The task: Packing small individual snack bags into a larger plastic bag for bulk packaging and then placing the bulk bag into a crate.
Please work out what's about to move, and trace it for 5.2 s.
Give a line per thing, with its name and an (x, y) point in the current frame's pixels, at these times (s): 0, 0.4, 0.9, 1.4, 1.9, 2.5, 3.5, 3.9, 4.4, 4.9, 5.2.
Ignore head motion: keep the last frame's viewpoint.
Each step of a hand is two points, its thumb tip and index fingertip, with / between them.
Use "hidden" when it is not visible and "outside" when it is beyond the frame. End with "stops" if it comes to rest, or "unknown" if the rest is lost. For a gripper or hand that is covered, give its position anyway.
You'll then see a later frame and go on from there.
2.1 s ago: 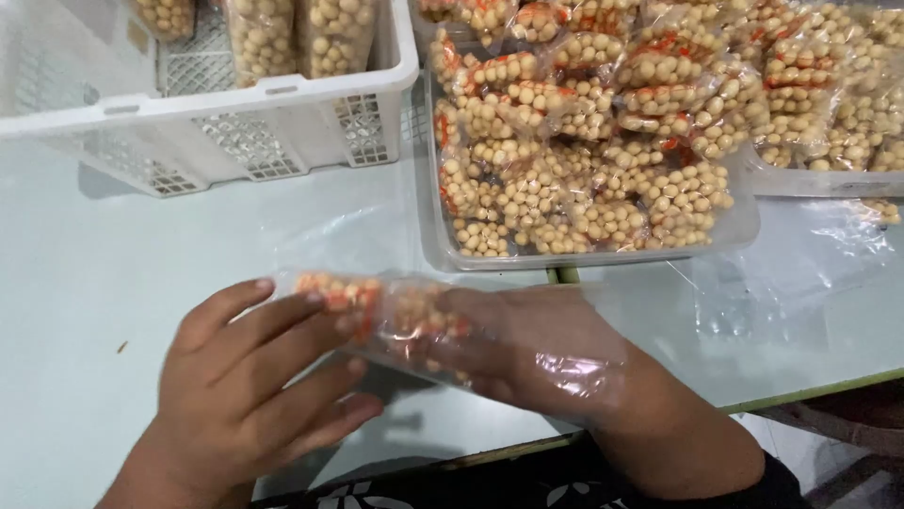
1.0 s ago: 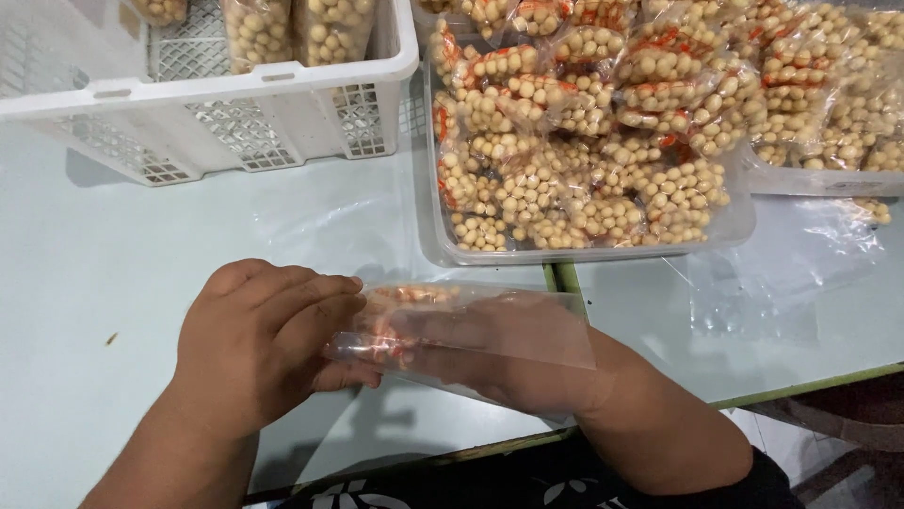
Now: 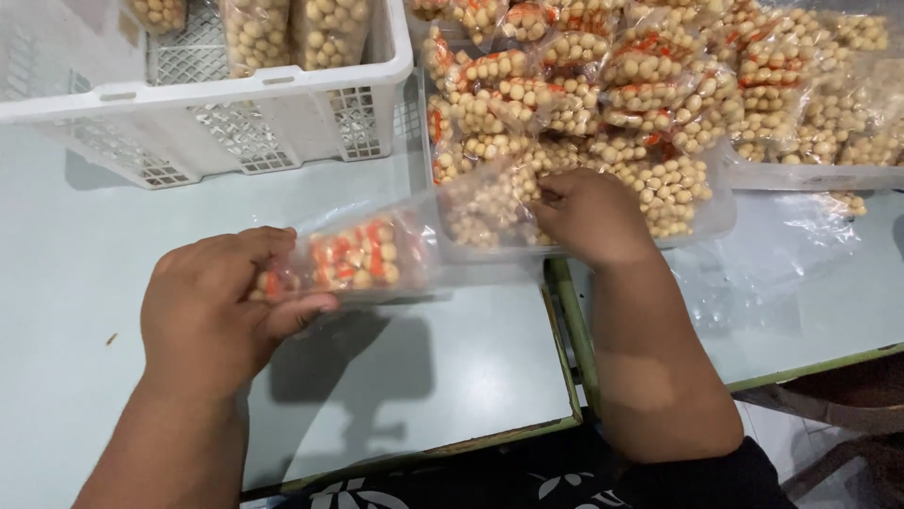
large clear plastic bag: (395, 247) (391, 229) (390, 226) (388, 233) (411, 261) (433, 291) (430, 332) (395, 349) (390, 335) (402, 345) (403, 342)
small snack packet with orange print: (356, 256) (342, 242) (338, 243) (342, 247) (367, 269) (377, 284) hidden hidden hidden hidden hidden
small snack packet with orange print: (541, 209) (541, 185) (575, 172) (562, 216) (517, 268) (453, 296) (395, 343) (389, 366) (375, 351) (403, 357) (404, 358)
left hand: (333, 309)/(287, 241) (321, 293)/(270, 232) (316, 292)/(267, 236) (322, 292)/(272, 240) (353, 315)/(303, 254) (382, 331)/(332, 287) (384, 373)/(358, 298) (393, 378)/(399, 318) (366, 356)/(372, 307) (387, 343)/(398, 323) (390, 344)/(399, 320)
right hand: (532, 207)/(539, 185) (551, 203)/(554, 182) (574, 194)/(570, 201) (576, 241)/(603, 210) (540, 292)/(544, 241) (506, 317)/(485, 284) (444, 352)/(411, 333) (434, 392)/(383, 374) (475, 339)/(429, 319) (443, 383)/(421, 368) (441, 383)/(408, 367)

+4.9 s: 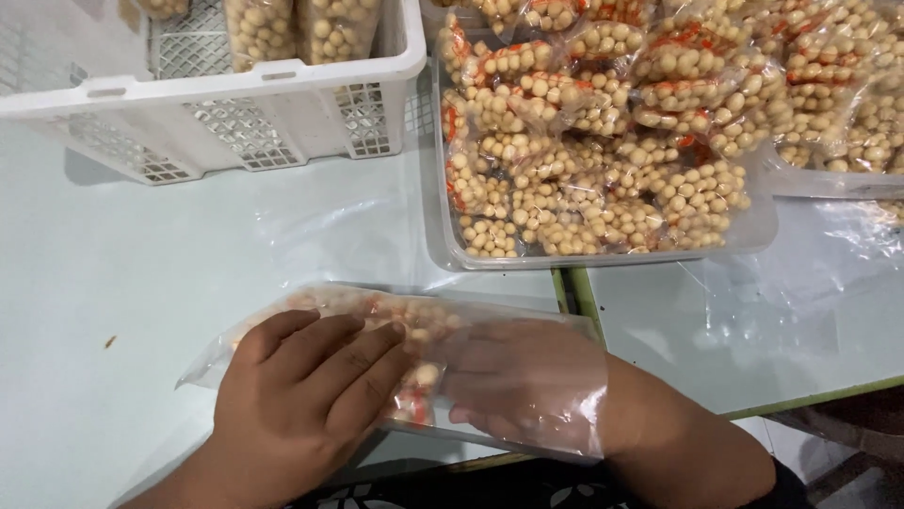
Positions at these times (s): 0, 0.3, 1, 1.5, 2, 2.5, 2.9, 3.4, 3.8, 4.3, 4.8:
large clear plastic bag: (410, 370) (411, 368) (429, 358) (428, 258) (413, 269) (417, 250) (382, 193) (377, 187) (403, 233) (368, 192) (393, 241)
small snack packet with orange print: (410, 385) (411, 385) (365, 364) hidden hidden hidden hidden hidden hidden hidden hidden
small snack packet with orange print: (572, 233) (572, 233) (572, 233) (572, 233) (572, 233) (572, 233) (572, 233) (572, 233) (617, 186) (626, 165) (577, 236)
left hand: (393, 370)/(406, 348) (396, 370)/(407, 345) (379, 393)/(366, 319) (393, 346)/(369, 251) (401, 369)/(395, 270) (431, 376)/(413, 275) (375, 311)/(322, 246) (374, 300)/(311, 232) (326, 298)/(265, 249) (305, 280)/(237, 219) (319, 296)/(275, 229)
right hand: (453, 414)/(430, 392) (451, 416)/(415, 393) outside/(713, 466) (452, 334)/(446, 242) (456, 343)/(452, 254) (474, 352)/(474, 239) (569, 212)/(608, 192) (562, 268)/(562, 212) (614, 191)/(602, 171) (643, 173)/(640, 136) (591, 257)/(616, 219)

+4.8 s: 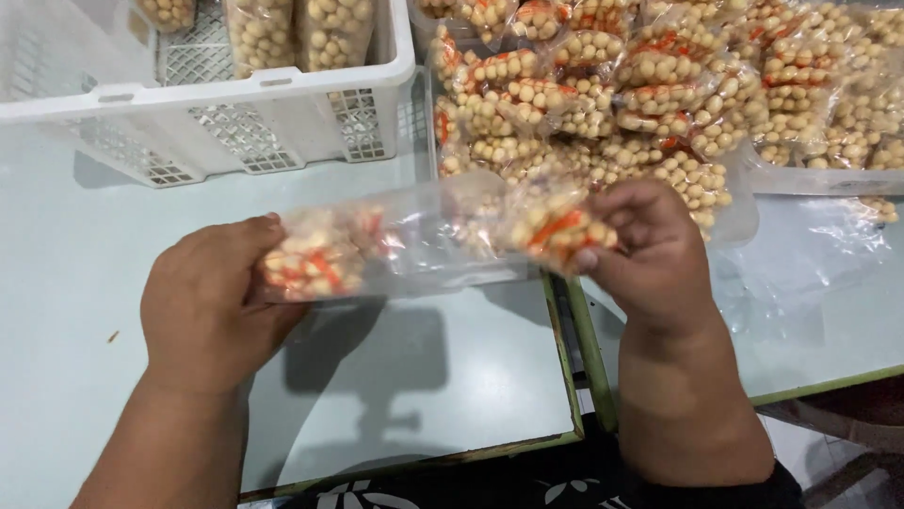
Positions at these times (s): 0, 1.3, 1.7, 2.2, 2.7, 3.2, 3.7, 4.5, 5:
large clear plastic bag: (388, 240) (406, 283) (400, 284) (397, 282) (389, 266) (390, 269) (388, 269) (411, 302) (412, 301)
small snack packet with orange print: (558, 229) (437, 273) (428, 275) (429, 275) (421, 261) (421, 262) (422, 261) hidden hidden
small snack packet with orange print: hidden hidden (570, 217) (563, 218) (605, 187) (583, 179) (566, 225) (456, 310) (458, 291)
left hand: (318, 294)/(276, 229) (313, 298)/(305, 255) (298, 296)/(295, 255) (304, 296)/(291, 249) (302, 299)/(278, 242) (303, 302)/(278, 244) (302, 301)/(277, 245) (343, 316)/(320, 271) (343, 317)/(328, 275)
right hand: (575, 252)/(598, 214) (556, 266)/(553, 278) (537, 261)/(533, 217) (539, 244)/(510, 225) (640, 155)/(592, 160) (586, 199)/(585, 156) (578, 236)/(563, 198) (479, 347)/(457, 297) (492, 321)/(453, 295)

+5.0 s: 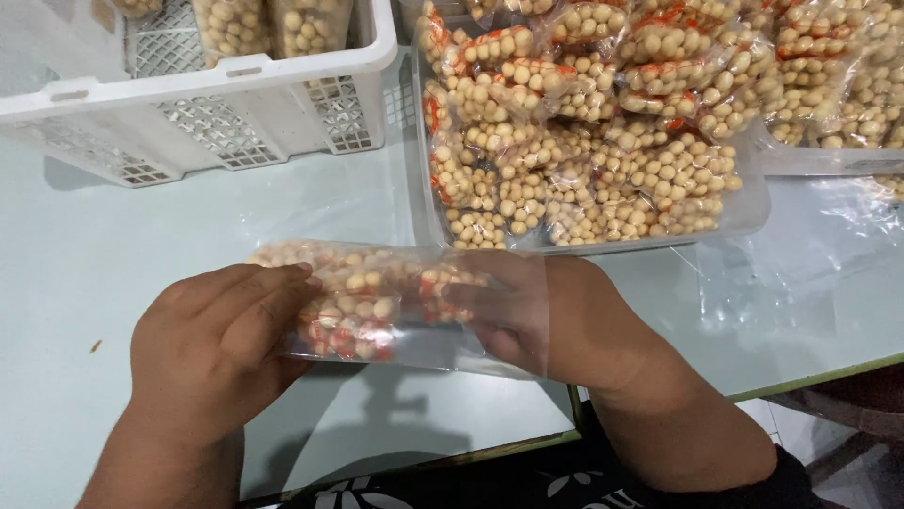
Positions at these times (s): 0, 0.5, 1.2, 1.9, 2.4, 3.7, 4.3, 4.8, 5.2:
large clear plastic bag: (403, 307) (401, 310) (397, 309) (401, 308) (401, 310) (379, 259) (381, 276) (379, 275) (380, 284)
small snack packet with orange print: (452, 294) (453, 300) (450, 311) (449, 309) (450, 318) (433, 259) (440, 275) (436, 271) (434, 279)
small snack packet with orange print: (660, 78) (660, 78) (660, 78) (660, 78) (649, 100) (568, 241) (531, 267) (503, 291) (492, 291)
left hand: (330, 327)/(311, 283) (312, 321)/(298, 293) (293, 324)/(299, 287) (307, 319)/(302, 288) (313, 323)/(316, 292) (287, 318)/(252, 254) (283, 320)/(258, 262) (277, 324)/(256, 258) (272, 323)/(258, 264)
right hand: (489, 323)/(446, 299) (482, 323)/(453, 308) (525, 221)/(532, 174) (633, 135)/(622, 137) (640, 143)/(633, 117) (563, 259)/(575, 220) (546, 278)/(532, 246) (542, 311)/(513, 286) (531, 315)/(525, 314)

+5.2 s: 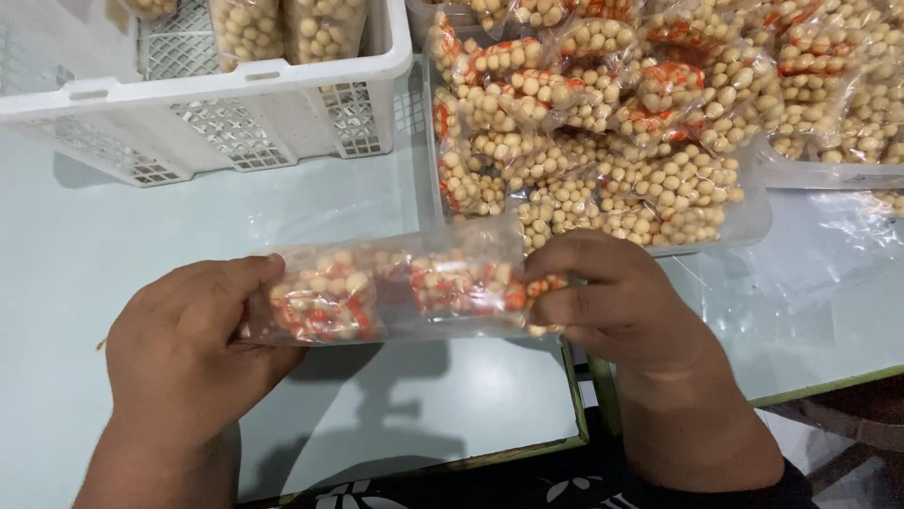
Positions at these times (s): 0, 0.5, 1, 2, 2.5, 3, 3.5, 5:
large clear plastic bag: (388, 287) (405, 307) (404, 319) (383, 226) (381, 222) (410, 257) (424, 291) (438, 271)
small snack packet with orange print: (508, 294) (453, 309) (425, 321) hidden hidden hidden hidden hidden
small snack packet with orange print: (657, 126) (657, 126) (657, 126) (657, 126) (654, 144) (672, 172) (609, 272) (446, 337)
left hand: (281, 323)/(270, 265) (288, 335)/(301, 280) (313, 330)/(297, 290) (292, 322)/(237, 252) (298, 317)/(251, 250) (314, 334)/(267, 257) (320, 354)/(273, 274) (351, 355)/(331, 281)
right hand: (540, 319)/(533, 318) (471, 341)/(460, 336) (460, 366)/(451, 335) (609, 172)/(658, 104) (614, 175)/(653, 133) (708, 170)/(717, 143) (623, 308)/(645, 284) (460, 374)/(496, 261)

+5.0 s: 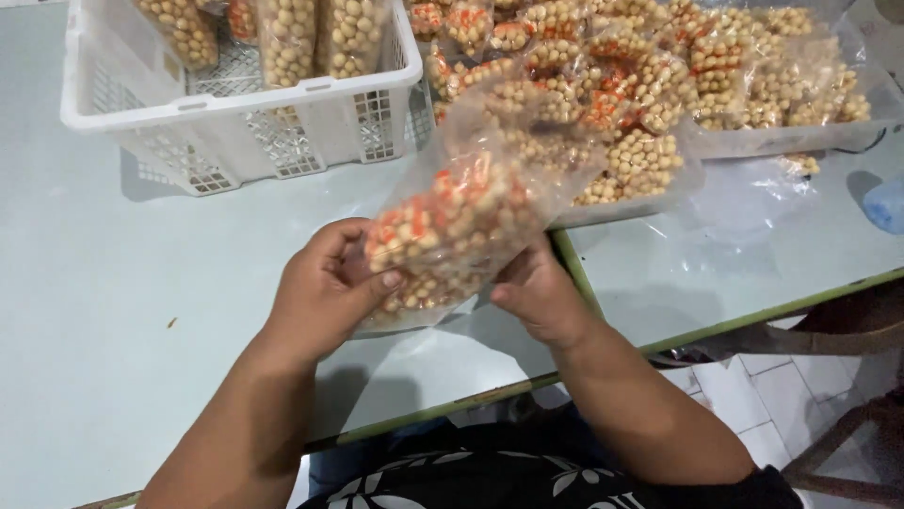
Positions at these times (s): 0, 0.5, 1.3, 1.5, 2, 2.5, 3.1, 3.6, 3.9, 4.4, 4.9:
large clear plastic bag: (459, 212) (457, 279) (438, 297) (441, 274) (434, 280) (409, 293) (420, 267) (424, 280) (421, 283) (400, 292) (397, 305)
small snack packet with orange print: (487, 181) (490, 276) (421, 313) (405, 289) (358, 295) (289, 328) (370, 293) (362, 311) (349, 322) (365, 315) (340, 310)
left hand: (400, 276)/(379, 226) (411, 360)/(397, 251) (408, 361)/(405, 271) (403, 351)/(392, 240) (392, 343)/(394, 245) (384, 357)/(387, 253) (384, 349)/(383, 237) (379, 346)/(394, 288) (386, 348)/(396, 281) (392, 368)/(390, 274) (384, 346)/(390, 295)
right hand: (483, 294)/(500, 209) (474, 274)/(436, 263) (478, 346)/(449, 319) (484, 289)/(454, 266) (443, 300)/(411, 271) (380, 360)/(354, 350) (444, 288)/(423, 275) (459, 325)/(411, 314) (397, 334)/(412, 327) (463, 344)/(412, 345) (399, 348)/(429, 337)

